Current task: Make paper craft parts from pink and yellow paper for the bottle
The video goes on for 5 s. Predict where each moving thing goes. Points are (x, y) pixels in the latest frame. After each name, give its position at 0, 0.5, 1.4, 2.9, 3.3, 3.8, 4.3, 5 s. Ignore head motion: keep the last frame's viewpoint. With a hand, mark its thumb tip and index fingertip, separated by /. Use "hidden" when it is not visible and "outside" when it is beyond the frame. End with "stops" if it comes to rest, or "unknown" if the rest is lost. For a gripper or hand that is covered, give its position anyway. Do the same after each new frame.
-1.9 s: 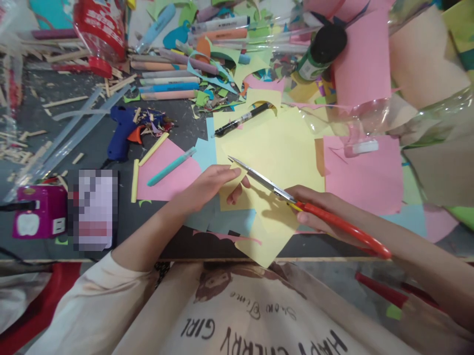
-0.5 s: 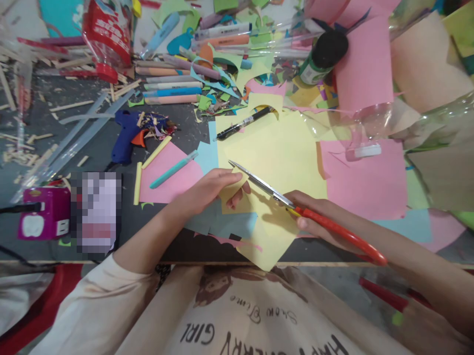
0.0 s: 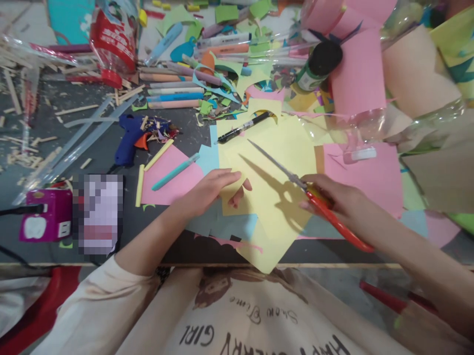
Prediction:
large scissors with red and yellow handles: (305, 187) (319, 154) stops
small yellow paper strip: (236, 185) (233, 171) (239, 170) (237, 168) (240, 168) (240, 166) (236, 159) (225, 148)
left hand: (246, 173)/(249, 191) (232, 160)/(244, 167) (238, 166)/(248, 160) (232, 165)/(232, 151) (235, 169)/(237, 151) (237, 166)/(237, 150) (228, 163)/(232, 150) (229, 161)/(218, 130)
right hand: (296, 199)/(299, 193) (317, 168)/(320, 156) (236, 176)/(246, 176) (240, 179)/(238, 183) (239, 177)/(251, 175) (242, 172)/(247, 173) (251, 166)/(248, 179) (241, 179)/(236, 195)

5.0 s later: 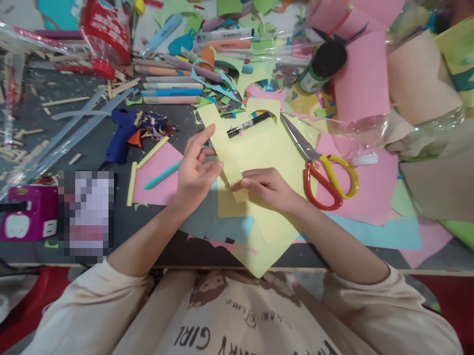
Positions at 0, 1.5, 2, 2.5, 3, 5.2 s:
large scissors with red and yellow handles: (315, 159) (315, 159) (315, 159) (315, 159) (315, 159) (346, 184)
small yellow paper strip: (222, 148) (238, 158) (241, 153) (236, 156) (237, 157) (231, 155)
left hand: (226, 162)/(216, 129) (239, 173)/(243, 163) (240, 172)/(244, 163) (240, 174)/(244, 160) (240, 175)/(243, 161) (231, 176)/(236, 152)
right hand: (238, 181)/(232, 197) (254, 166)/(243, 154) (261, 163)/(250, 150) (258, 160)/(254, 147) (262, 157)/(258, 156) (327, 199)/(334, 180)

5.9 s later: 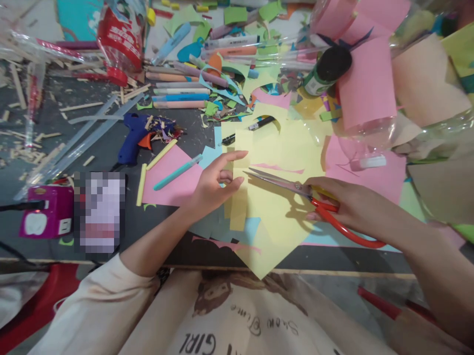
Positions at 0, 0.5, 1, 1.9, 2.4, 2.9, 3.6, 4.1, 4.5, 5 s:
large scissors with red and yellow handles: (308, 192) (305, 189) (304, 187) (311, 179) (323, 163) stops
small yellow paper strip: (241, 163) (244, 172) (242, 172) (242, 161) (239, 161) (239, 164) (251, 174) (246, 176) (248, 176) (257, 173)
left hand: (245, 178)/(247, 156) (254, 186)/(255, 163) (254, 183)/(255, 162) (245, 179)/(249, 156) (240, 176)/(245, 155) (243, 173)/(244, 154) (240, 171)/(244, 169) (246, 178)/(248, 172) (245, 177)/(248, 172) (250, 184)/(251, 174)
right hand: (301, 211)/(302, 193) (299, 203)/(297, 186) (299, 201)/(293, 187) (317, 188)/(308, 178) (329, 168)/(321, 164) (244, 188)/(255, 193) (261, 166)/(265, 161) (253, 180)/(255, 165) (257, 177)/(255, 175) (250, 179)/(252, 180)

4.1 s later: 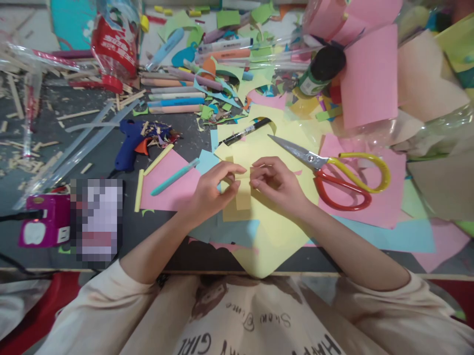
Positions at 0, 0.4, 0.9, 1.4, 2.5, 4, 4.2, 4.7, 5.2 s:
small yellow paper strip: (244, 178) (246, 179) (255, 176) (251, 176) (248, 176) (252, 178) (259, 171) (249, 180) (244, 177)
left hand: (243, 181)/(245, 175) (243, 180)/(246, 175) (248, 187)/(248, 177) (249, 189)/(248, 168) (236, 176)/(238, 163) (238, 177)/(241, 168) (240, 180)/(244, 177) (237, 182)/(246, 186) (235, 176)/(244, 171)
right hand: (251, 182)/(252, 168) (255, 179)/(253, 178) (248, 182)/(250, 183) (255, 175)/(259, 174) (259, 168)/(266, 160) (265, 168)/(259, 168) (275, 158)/(272, 155) (264, 164)/(256, 162) (258, 176)/(244, 176)

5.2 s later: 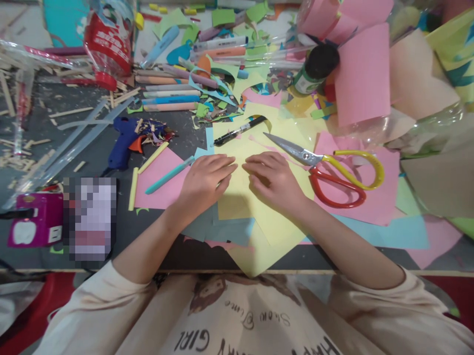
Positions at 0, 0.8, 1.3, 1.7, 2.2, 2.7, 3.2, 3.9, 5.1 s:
black pen: (240, 131) (240, 131) (240, 131) (240, 131) (240, 131) (240, 131) (238, 134) (271, 176) (265, 174)
left hand: (230, 174)/(239, 169) (231, 176)/(242, 169) (231, 175)/(241, 169) (234, 180)/(241, 170) (235, 185)/(244, 177) (242, 195)/(247, 176) (233, 187)/(243, 180) (233, 181)/(246, 165) (235, 189)/(242, 186)
right hand: (253, 174)/(239, 174) (249, 177)/(237, 173) (250, 177)/(238, 175) (249, 178)/(238, 173) (249, 177)/(237, 169) (252, 168)/(240, 169) (256, 129)/(245, 131) (255, 179)/(248, 172) (253, 178)/(244, 170)

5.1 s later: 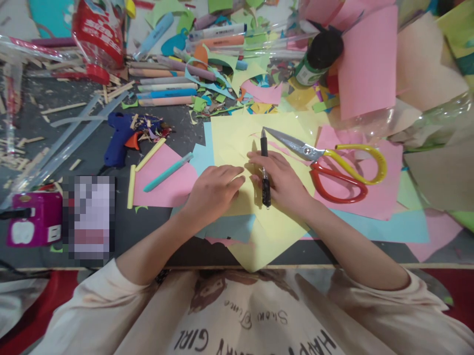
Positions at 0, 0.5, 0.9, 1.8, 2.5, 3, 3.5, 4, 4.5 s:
small yellow paper strip: (246, 177) (243, 176) (244, 174) (244, 173) (237, 170) stops
black pen: (265, 170) (272, 138) (260, 167) (266, 166) (285, 162) (276, 142) (267, 152) (267, 152) (271, 149)
left hand: (235, 186)/(242, 183) (239, 189)/(247, 180) (241, 188)/(248, 179) (241, 190)/(248, 183) (242, 195)/(246, 182) stops
right hand: (253, 175)/(244, 166) (260, 140)/(248, 133) (246, 168)/(237, 165) (252, 164)/(242, 164) (260, 155)/(256, 163) (233, 135)/(242, 144) (229, 151)/(244, 163) (230, 152)/(247, 163) (235, 146)/(252, 159)

